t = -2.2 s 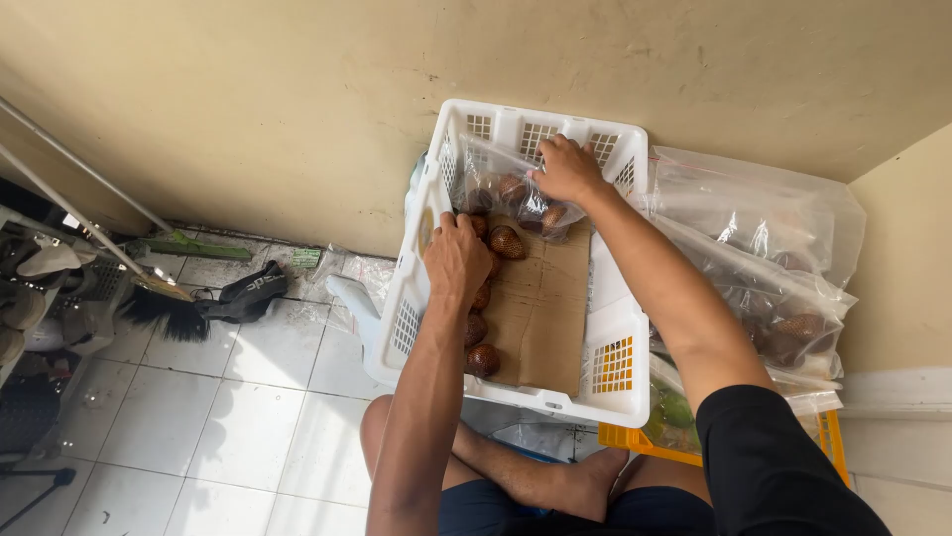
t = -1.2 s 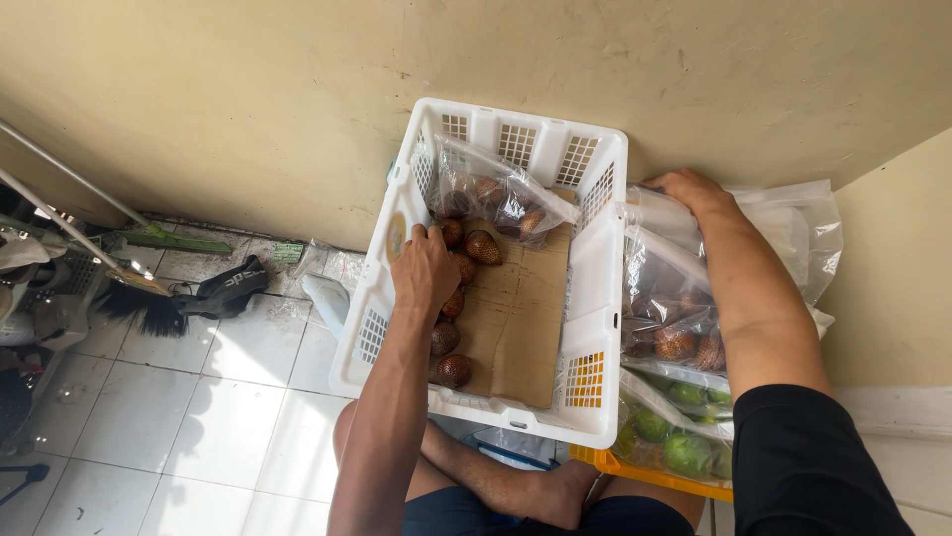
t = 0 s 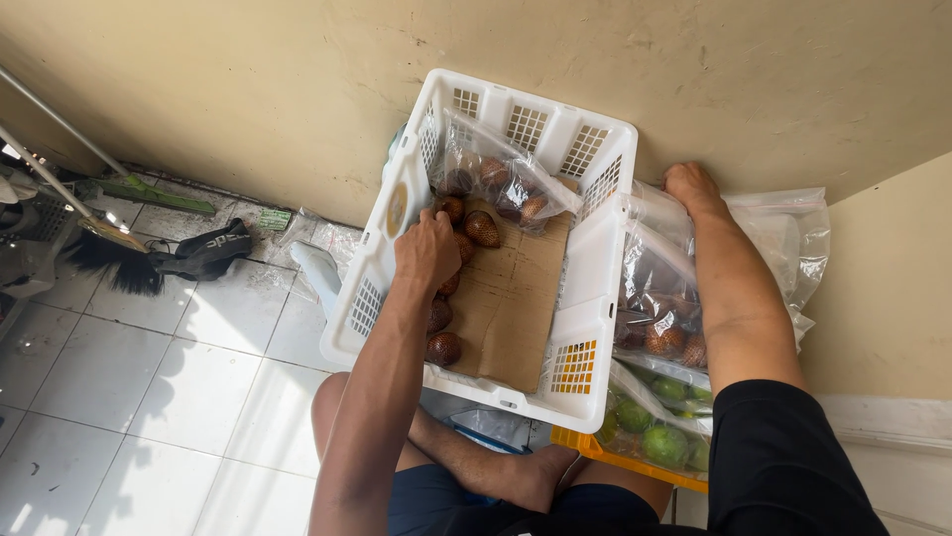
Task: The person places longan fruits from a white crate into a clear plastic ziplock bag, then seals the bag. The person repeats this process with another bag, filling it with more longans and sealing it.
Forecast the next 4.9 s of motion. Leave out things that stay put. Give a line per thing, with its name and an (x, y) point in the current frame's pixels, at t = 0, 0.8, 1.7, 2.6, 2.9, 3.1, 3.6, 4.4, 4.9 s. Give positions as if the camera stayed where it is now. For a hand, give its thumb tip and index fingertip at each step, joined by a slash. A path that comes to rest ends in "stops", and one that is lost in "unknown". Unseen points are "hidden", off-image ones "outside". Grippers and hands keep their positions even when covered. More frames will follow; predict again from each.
empty clear ziplock bag with red seal line: (721, 238) (731, 232) (736, 212) (730, 219) (732, 201) (733, 207) (806, 153) (626, 179) (642, 235)
left hand: (440, 248)/(439, 232) (441, 245)/(441, 233) (436, 244)/(441, 245) (442, 250)/(441, 240) (445, 251)/(442, 237) (445, 248)/(442, 230) (444, 249)/(449, 246) (466, 204)/(482, 201) (475, 207)/(444, 246)
right hand: (669, 186)/(660, 195) (672, 168)/(678, 167) (692, 156)/(702, 155) (736, 186)/(738, 157) (742, 174)/(740, 166) (747, 169)/(735, 167) (880, 78)/(874, 77) (835, 47)/(807, 72) (814, 122)/(845, 202)

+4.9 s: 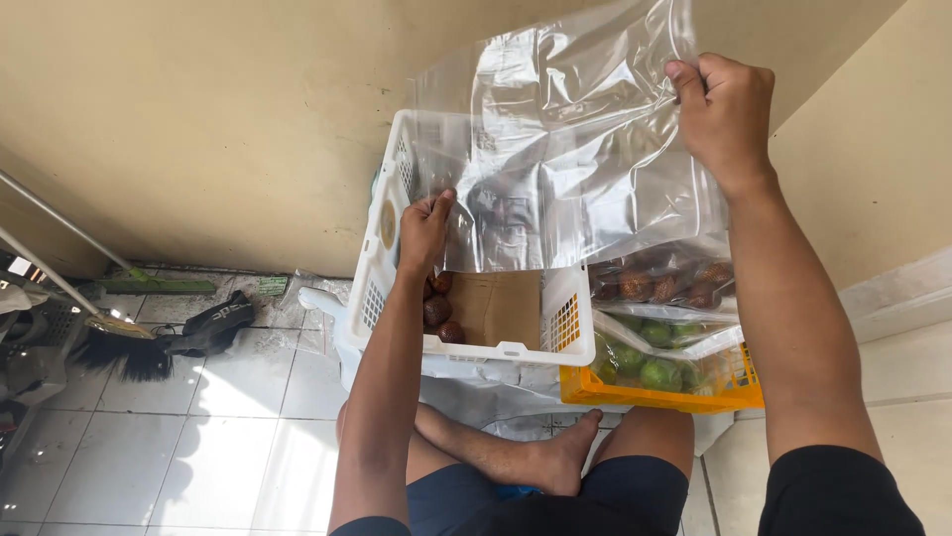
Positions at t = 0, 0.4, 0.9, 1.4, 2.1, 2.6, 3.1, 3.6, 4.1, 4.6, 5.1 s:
empty clear ziplock bag with red seal line: (565, 149) (531, 192) (488, 244) (497, 244) (499, 247) (497, 247) (498, 247) (497, 247) (495, 248) (505, 251) (508, 248)
left hand: (449, 191)/(430, 225) (459, 205)/(446, 187) (465, 204)/(470, 205) (496, 213)/(487, 208) (491, 209)/(490, 210) (496, 211)/(489, 208) (491, 211)/(487, 211) (494, 214)/(486, 212) (487, 218)/(482, 216) (480, 224)/(485, 227) (481, 223)/(485, 228)
right hand: (671, 61)/(708, 109) (606, 142)/(606, 157) (482, 208)/(479, 210) (493, 215)/(494, 221) (493, 222)/(504, 226) (489, 225)/(504, 232) (489, 230)/(503, 234) (492, 228)/(503, 234) (493, 229)/(499, 233) (483, 229)/(489, 226) (497, 219)/(494, 221)

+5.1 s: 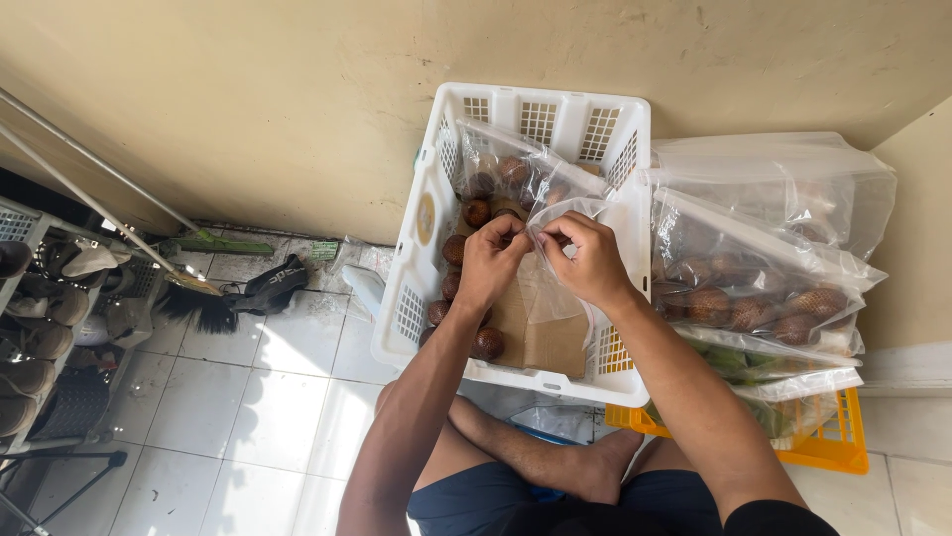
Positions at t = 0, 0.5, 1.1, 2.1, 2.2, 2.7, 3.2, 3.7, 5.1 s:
empty clear ziplock bag with red seal line: (556, 268) (553, 250) (546, 209) (557, 203) (559, 204) (550, 263) (538, 226) (566, 190) (581, 213)
left hand: (527, 238)/(531, 242) (518, 228)/(507, 235) (478, 206)/(477, 210) (449, 221)/(445, 194) (449, 226)/(451, 196) (504, 220)/(509, 218) (448, 201)/(451, 196) (458, 204)/(453, 193) (500, 216)/(488, 186)
right hand: (546, 233)/(542, 237) (562, 221)/(563, 226) (615, 197)/(615, 200) (659, 197)/(669, 164) (672, 192)/(684, 168) (601, 214)/(601, 196) (631, 192)/(638, 188) (674, 179)/(683, 173) (684, 198)/(690, 153)

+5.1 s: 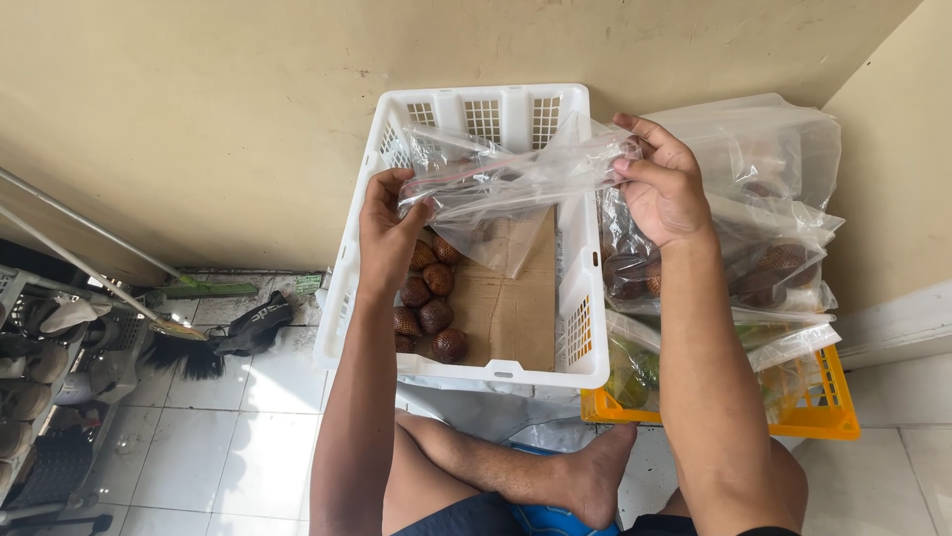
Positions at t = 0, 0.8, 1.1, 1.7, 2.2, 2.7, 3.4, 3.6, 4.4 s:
empty clear ziplock bag with red seal line: (513, 191) (457, 192) (477, 172) (560, 148) (521, 177) (510, 170) (540, 157) (542, 169) (532, 163)
left hand: (429, 202)/(412, 172) (360, 193)/(351, 184) (353, 159)/(339, 144) (453, 151)/(457, 141) (416, 148)/(415, 145) (404, 145)/(404, 130) (438, 147)/(433, 146) (450, 144)/(449, 148) (416, 149)/(408, 137)
right hand: (616, 164)/(617, 119) (554, 182)/(562, 156) (606, 139)/(624, 132) (683, 121)/(688, 101) (656, 127)/(655, 125) (630, 135)/(644, 127) (662, 133)/(665, 126) (658, 120)/(647, 142) (663, 125)/(669, 122)

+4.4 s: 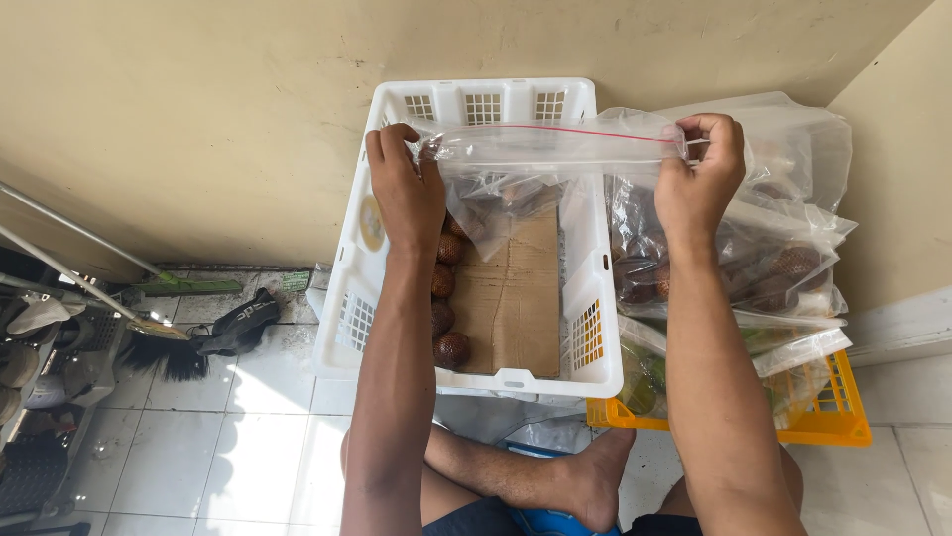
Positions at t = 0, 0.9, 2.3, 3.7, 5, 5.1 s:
empty clear ziplock bag with red seal line: (543, 167) (522, 161) (557, 164) (541, 154) (535, 177) (532, 172)
left hand: (419, 150)/(412, 137) (406, 154)/(399, 154) (479, 189)/(438, 132) (432, 168)/(424, 159) (468, 179)/(426, 129) (482, 178)/(438, 126)
right hand: (679, 129)/(687, 126) (624, 156)/(640, 130) (662, 160)/(681, 117) (646, 146)/(655, 131) (620, 156)/(622, 143) (626, 147)/(623, 143)

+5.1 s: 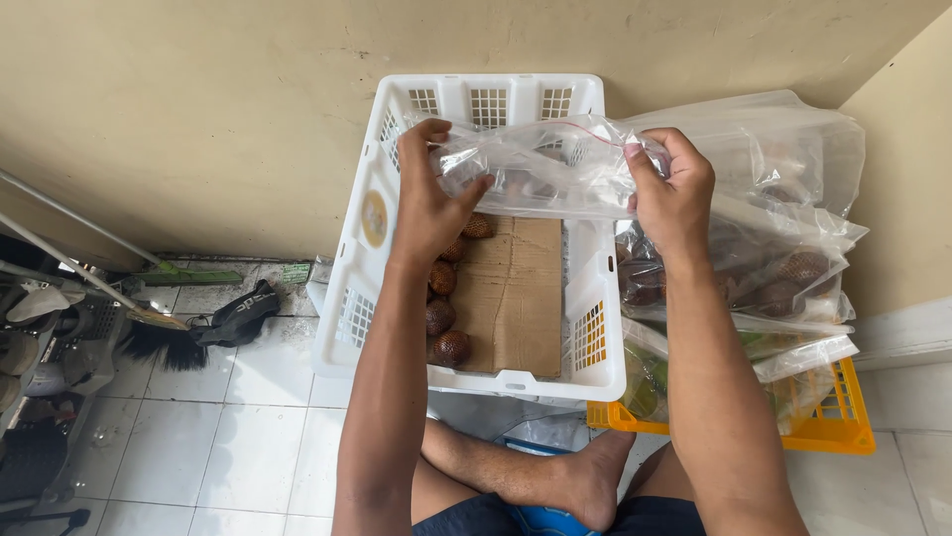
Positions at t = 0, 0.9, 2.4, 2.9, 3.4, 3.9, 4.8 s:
empty clear ziplock bag with red seal line: (538, 170) (532, 186) (531, 211) (523, 264) (516, 240) (513, 226) (541, 134)
left hand: (487, 176)/(444, 122) (540, 253)/(527, 136) (532, 266)/(500, 249) (514, 217)/(507, 205) (456, 194)/(462, 188) (454, 169)/(457, 164) (431, 145)/(425, 121)
right hand: (634, 147)/(632, 142) (539, 234)/(549, 150) (530, 277)/(535, 220) (529, 313)/(516, 251) (554, 200)/(570, 155) (567, 199)/(576, 171) (657, 137)/(666, 136)

